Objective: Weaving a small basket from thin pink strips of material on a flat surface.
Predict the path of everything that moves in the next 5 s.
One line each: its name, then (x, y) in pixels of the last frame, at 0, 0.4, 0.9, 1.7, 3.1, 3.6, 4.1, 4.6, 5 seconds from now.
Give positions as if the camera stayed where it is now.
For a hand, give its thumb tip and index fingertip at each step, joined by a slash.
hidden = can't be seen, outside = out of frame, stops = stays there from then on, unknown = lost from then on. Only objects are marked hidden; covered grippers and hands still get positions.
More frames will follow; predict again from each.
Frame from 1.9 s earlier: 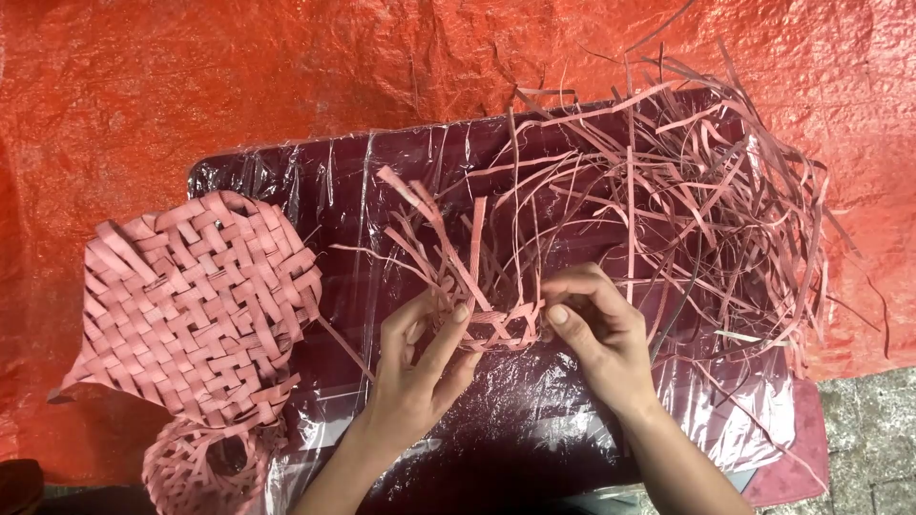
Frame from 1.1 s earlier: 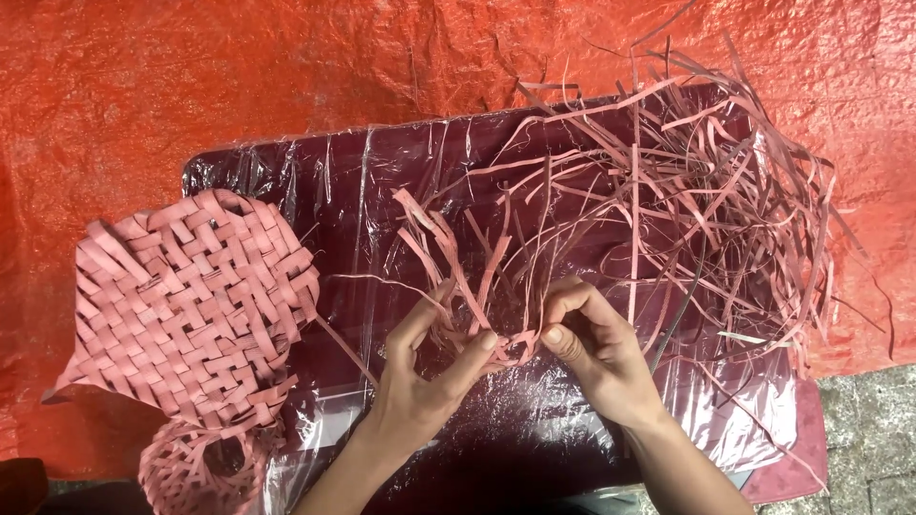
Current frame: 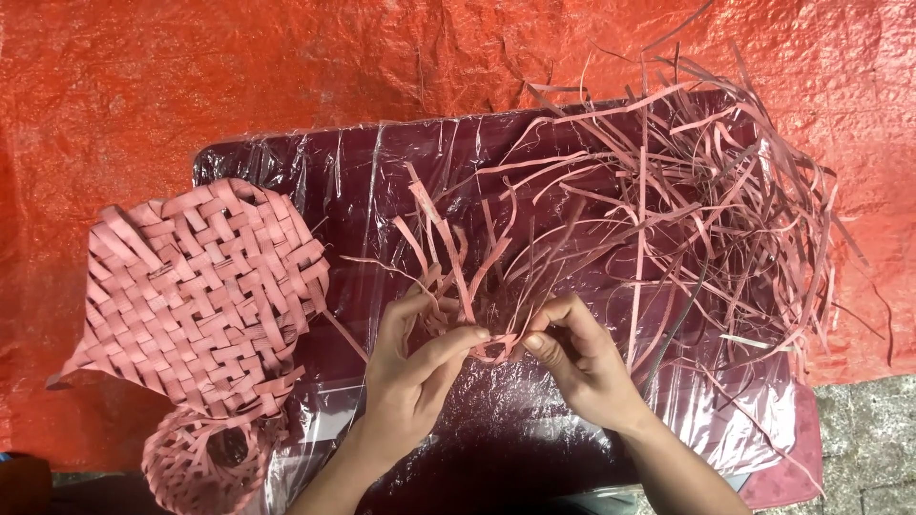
unfinished pink woven basket: (481, 325) (484, 324) (489, 329) (481, 324) (511, 331) (509, 352) (513, 357) (493, 352) (494, 344)
left hand: (468, 350)/(477, 331) (480, 351)/(481, 324) (496, 364)/(488, 333) (502, 379)/(418, 289) (504, 404)/(478, 329) (513, 377)/(502, 347) (508, 378)/(505, 354) (481, 397)/(471, 402) (483, 452)/(413, 388)
right hand: (528, 343)/(529, 339) (533, 340)/(531, 337) (539, 340)/(541, 337) (537, 355)/(537, 347) (567, 335)/(580, 331) (566, 363)/(573, 359) (568, 375)/(573, 363) (566, 376)/(566, 336) (573, 358)/(577, 357)

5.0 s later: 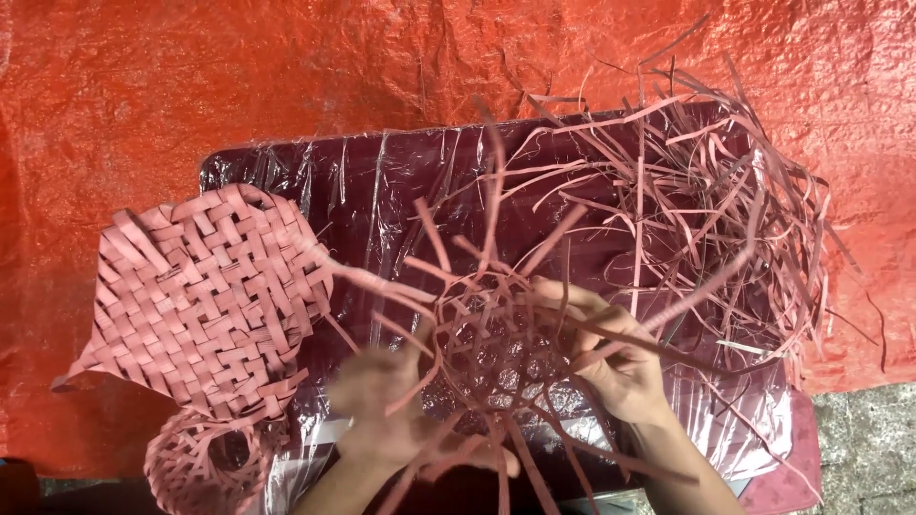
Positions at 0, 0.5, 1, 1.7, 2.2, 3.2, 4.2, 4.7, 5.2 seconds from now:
unfinished pink woven basket: (498, 346) (494, 385) (489, 324) (471, 325) (486, 336) (488, 361) (532, 379) (492, 383) (483, 385)
left hand: (487, 452)/(419, 389) (450, 355)/(468, 320) (511, 398)/(422, 274) (503, 382)/(443, 293) (432, 314)/(482, 292) (419, 365)/(448, 310) (487, 364)/(496, 341) (426, 371)/(482, 299) (439, 363)/(499, 321)
right hand: (576, 360)/(580, 359) (576, 379)/(570, 357) (548, 333)/(547, 328) (533, 346)/(524, 331) (528, 381)/(524, 363) (551, 387)/(557, 369) (609, 342)/(608, 339) (557, 344)/(555, 345) (542, 336)/(539, 337)

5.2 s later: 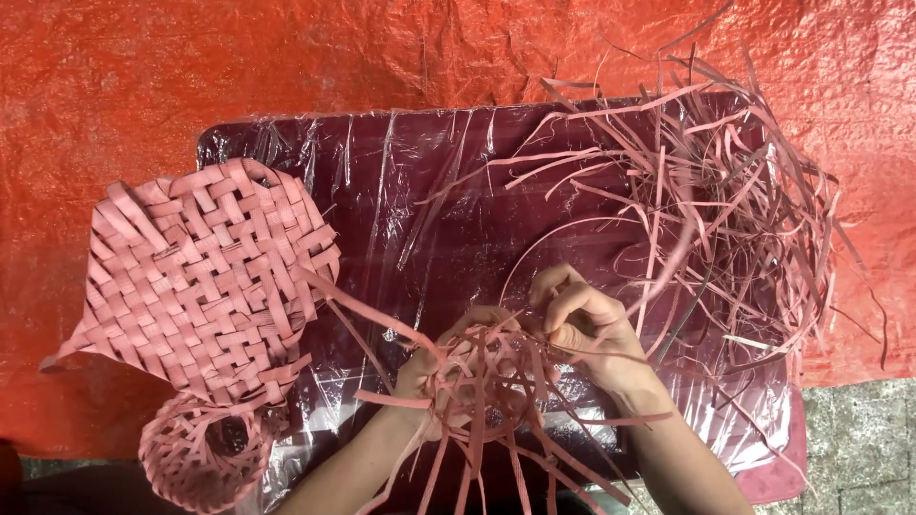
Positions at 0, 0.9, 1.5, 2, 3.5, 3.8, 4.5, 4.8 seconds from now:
unfinished pink woven basket: (490, 378) (511, 393) (490, 360) (492, 342) (527, 324) (524, 310) (547, 326) (544, 322)
left hand: (446, 355)/(506, 312) (487, 369)/(527, 349) (454, 320)/(513, 334) (451, 335)/(499, 347) (486, 347)/(487, 321) (479, 329)/(471, 311) (478, 353)/(499, 333) (489, 359)/(500, 323)
right hand: (550, 328)/(547, 329) (565, 329)/(564, 325) (548, 331)/(535, 290) (542, 345)/(541, 306) (574, 318)/(566, 289) (573, 319)/(570, 296) (596, 302)/(569, 278) (593, 303)/(555, 272)

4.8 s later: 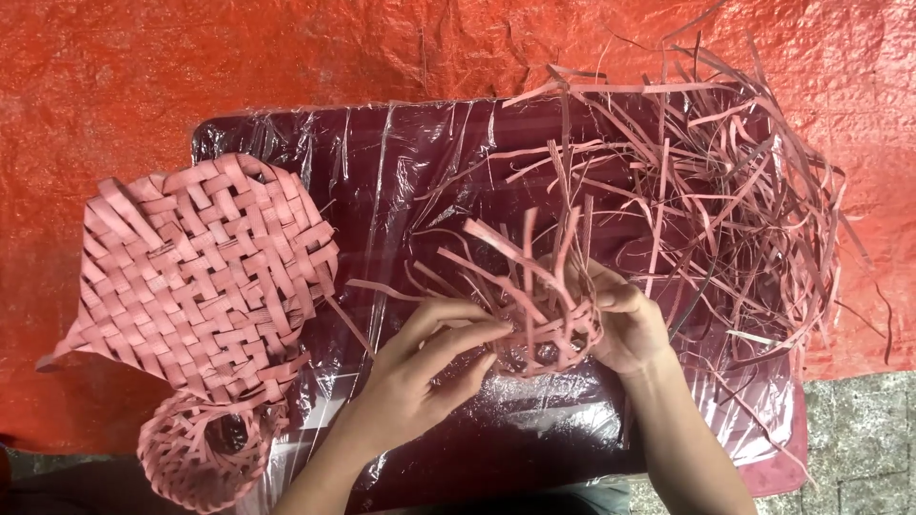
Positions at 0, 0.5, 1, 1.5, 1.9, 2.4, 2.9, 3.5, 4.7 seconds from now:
unfinished pink woven basket: (547, 326) (540, 321) (535, 316) (519, 325) (520, 325) (507, 321) stops
left hand: (491, 364)/(502, 329) (486, 341)/(484, 333) (499, 348)/(487, 320) (479, 345)/(492, 320) (495, 337)/(493, 327) (538, 357)/(517, 318) (539, 359)/(539, 332) (539, 357)/(537, 330) (527, 354)/(521, 354)
right hand: (597, 306)/(557, 274) (584, 310)/(565, 276) (579, 314)/(570, 285) (565, 331)/(559, 308) (558, 319)/(559, 305) (553, 324)/(556, 291) (549, 342)/(559, 327) (545, 337)/(557, 326) (524, 374)/(545, 326)

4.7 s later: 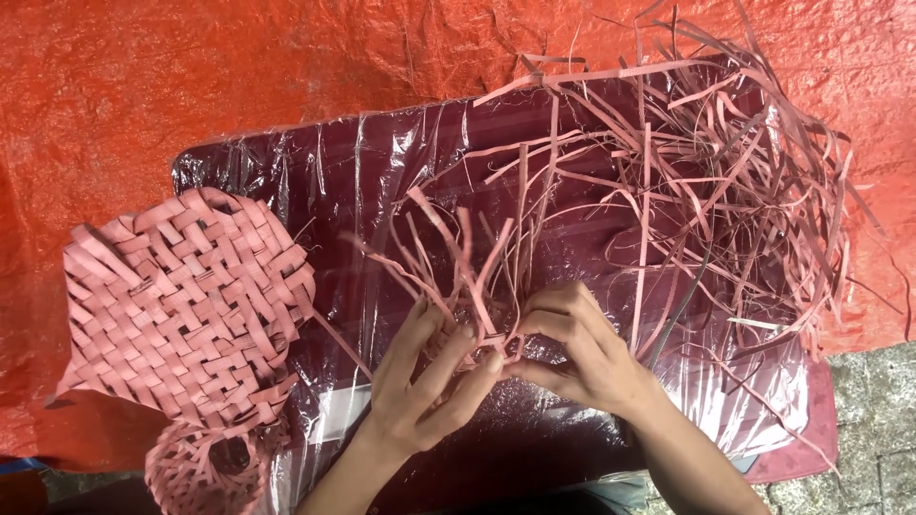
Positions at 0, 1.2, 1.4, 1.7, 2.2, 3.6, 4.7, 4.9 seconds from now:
unfinished pink woven basket: (484, 332) (487, 333) (496, 327) (494, 323) (477, 308) (474, 334) (482, 314) (491, 303)
left hand: (505, 357)/(490, 360) (498, 368)/(470, 343) (493, 384)/(430, 325) (489, 369)/(447, 327) (359, 288)/(423, 254) (404, 319)/(444, 283) (441, 322)/(440, 262) (423, 322)/(447, 271)
right hand: (506, 376)/(522, 327) (524, 361)/(537, 321) (541, 356)/(557, 311) (537, 349)/(552, 308) (515, 338)/(527, 345) (529, 320)/(522, 309) (549, 315)/(547, 286) (557, 302)/(554, 271)

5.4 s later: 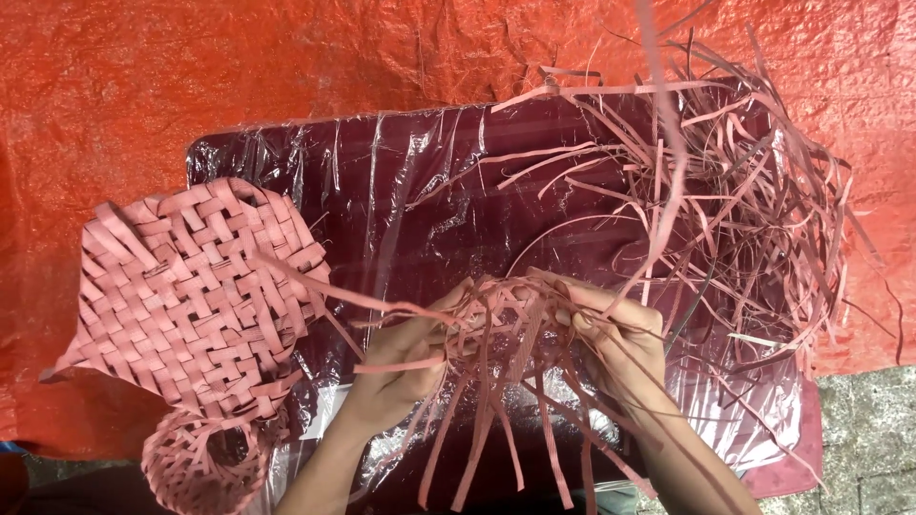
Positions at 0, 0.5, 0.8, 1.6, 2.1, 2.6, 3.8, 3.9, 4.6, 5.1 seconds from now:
unfinished pink woven basket: (507, 323) (510, 327) (496, 336) (497, 342) (503, 345) (489, 354) (491, 343) (491, 343) (502, 342) (494, 330)
left hand: (447, 361)/(465, 315) (455, 366)/(452, 320) (431, 317)/(463, 283) (447, 343)/(471, 294) (448, 347)/(457, 337) (438, 336)/(481, 300) (424, 336)/(482, 309) (424, 331)/(480, 313) (458, 338)/(481, 284) (439, 340)/(451, 291)
right hand: (575, 320)/(571, 290) (573, 320)/(571, 293) (561, 321)/(554, 290) (557, 322)/(553, 300) (558, 324)/(552, 303) (536, 313)/(521, 296) (546, 320)/(530, 292) (544, 321)/(527, 296) (567, 290)/(520, 258) (569, 305)/(532, 281)

